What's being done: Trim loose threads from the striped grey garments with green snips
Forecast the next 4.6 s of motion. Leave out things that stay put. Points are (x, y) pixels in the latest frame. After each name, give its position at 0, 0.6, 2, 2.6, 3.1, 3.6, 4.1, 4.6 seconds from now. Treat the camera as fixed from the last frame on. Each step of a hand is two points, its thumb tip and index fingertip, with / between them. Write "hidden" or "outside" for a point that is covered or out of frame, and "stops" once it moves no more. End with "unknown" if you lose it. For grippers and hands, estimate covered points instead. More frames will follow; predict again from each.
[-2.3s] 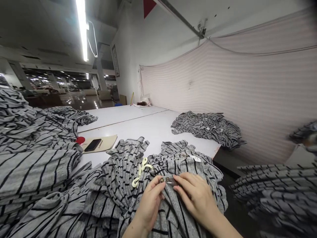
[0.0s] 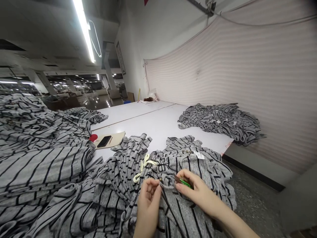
green thread snips: (183, 182) (188, 195) (210, 190) (224, 196) (222, 190) (206, 204) (221, 202) (211, 204)
striped grey garment: (172, 210) (183, 226) (202, 224) (210, 231) (209, 232) (209, 235) (208, 230) (208, 233)
left hand: (162, 186)/(158, 186) (173, 199)/(173, 190) (183, 199)/(188, 196) (190, 202)/(200, 209) (189, 205)/(199, 206) (189, 205)/(197, 207) stops
right hand: (177, 184)/(180, 186) (175, 194)/(177, 190) (199, 192)/(192, 174) (211, 192)/(210, 199) (212, 187)/(208, 195) (202, 201)/(194, 203) (212, 205)/(210, 202) (206, 204)/(199, 198)

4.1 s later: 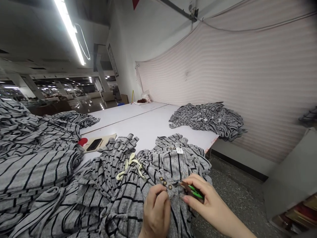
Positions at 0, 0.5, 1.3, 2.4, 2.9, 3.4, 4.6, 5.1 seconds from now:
green thread snips: (191, 190) (183, 193) (163, 176) (171, 207) (174, 214) (174, 195) (181, 204) (178, 198)
striped grey garment: (177, 216) (177, 218) (152, 205) (145, 197) (154, 211) (158, 213) (168, 222) (166, 218)
right hand: (183, 193)/(182, 192) (179, 194)/(174, 189) (158, 178)/(155, 171) (162, 209)/(160, 208) (165, 220)/(163, 216) (167, 196)/(163, 190) (174, 205)/(170, 207) (171, 197)/(171, 195)

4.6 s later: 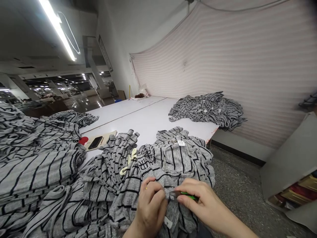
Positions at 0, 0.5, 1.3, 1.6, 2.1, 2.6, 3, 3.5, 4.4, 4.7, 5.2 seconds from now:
green thread snips: (185, 194) (183, 188) (181, 164) (176, 156) (172, 151) (171, 158) (161, 165) (168, 163) (170, 163) (163, 169) (171, 165)
striped grey garment: (173, 212) (171, 208) (164, 194) (168, 194) (168, 194) hidden hidden hidden hidden hidden hidden
striped grey garment: (171, 160) (171, 160) (171, 160) (163, 158) (163, 167) (160, 173) (157, 179) (157, 176) (160, 176) (159, 184) (164, 185)
left hand: (159, 196)/(166, 200) (161, 188)/(164, 190) (156, 175)/(157, 170) (163, 167)/(159, 168) (158, 171)/(156, 175) (152, 165)/(148, 170) (150, 165)/(148, 164) (148, 166)/(149, 164) (151, 166)/(151, 166) (152, 168)/(152, 166) (159, 173)/(156, 167)
right hand: (179, 196)/(175, 197) (175, 188)/(175, 187) (173, 161)/(175, 168) (171, 155)/(170, 159) (165, 153)/(167, 154) (164, 159)/(164, 159) (162, 167)/(159, 164) (165, 163)/(161, 163) (166, 164)/(162, 164) (165, 168)/(161, 167) (165, 169)/(161, 164)

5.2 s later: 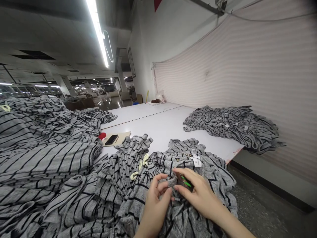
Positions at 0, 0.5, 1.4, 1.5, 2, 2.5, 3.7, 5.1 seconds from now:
green thread snips: (185, 181) (199, 198) (187, 193) (185, 193) (183, 192) (185, 188) (200, 188) (191, 175)
striped grey garment: (176, 204) (181, 207) (179, 208) (179, 207) (178, 208) (178, 206) hidden (182, 212)
striped grey garment: hidden hidden hidden hidden hidden hidden (177, 166) (179, 180)
left hand: (172, 188)/(168, 179) (167, 199)/(174, 206) (162, 201)/(169, 208) stops
right hand: (178, 185)/(174, 177) (188, 191)/(194, 201) (184, 193)/(177, 191) (182, 192)/(176, 189) (182, 192)/(174, 186) (182, 188)/(177, 185) (193, 189)/(189, 181) (188, 175)/(189, 178)

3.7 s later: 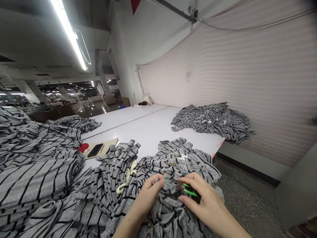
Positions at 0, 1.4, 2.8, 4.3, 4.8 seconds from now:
green thread snips: (189, 190) (181, 177) (170, 177) (183, 175) (176, 177)
striped grey garment: (166, 171) (170, 184) (167, 188) (170, 189) (171, 189)
right hand: (183, 192)/(178, 184) (178, 177)/(179, 180) (174, 178)/(170, 172) (178, 174)/(179, 178) (175, 178)/(175, 178)

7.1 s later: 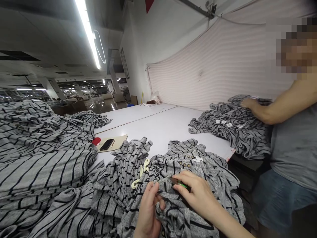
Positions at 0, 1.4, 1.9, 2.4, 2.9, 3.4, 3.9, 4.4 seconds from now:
green thread snips: (180, 183) (175, 181) (176, 186) (184, 187) (179, 185) (182, 186) (181, 184) (200, 183)
striped grey garment: (169, 200) (169, 201) (172, 206) (172, 203) (173, 203) (174, 205) (179, 208) (186, 205)
left hand: (161, 182)/(156, 189) (161, 184)/(159, 185) (168, 190)/(162, 184) (166, 187)/(161, 181) (167, 188)/(162, 184) (169, 188)/(163, 184) (173, 189)/(163, 181) (176, 191)/(170, 178)
right hand: (177, 182)/(172, 180) (176, 184)/(171, 181) (171, 184)/(171, 190) (178, 188)/(174, 185) (179, 186)/(174, 183) (181, 186)/(176, 182) (174, 186)/(173, 184) (192, 183)/(189, 193)

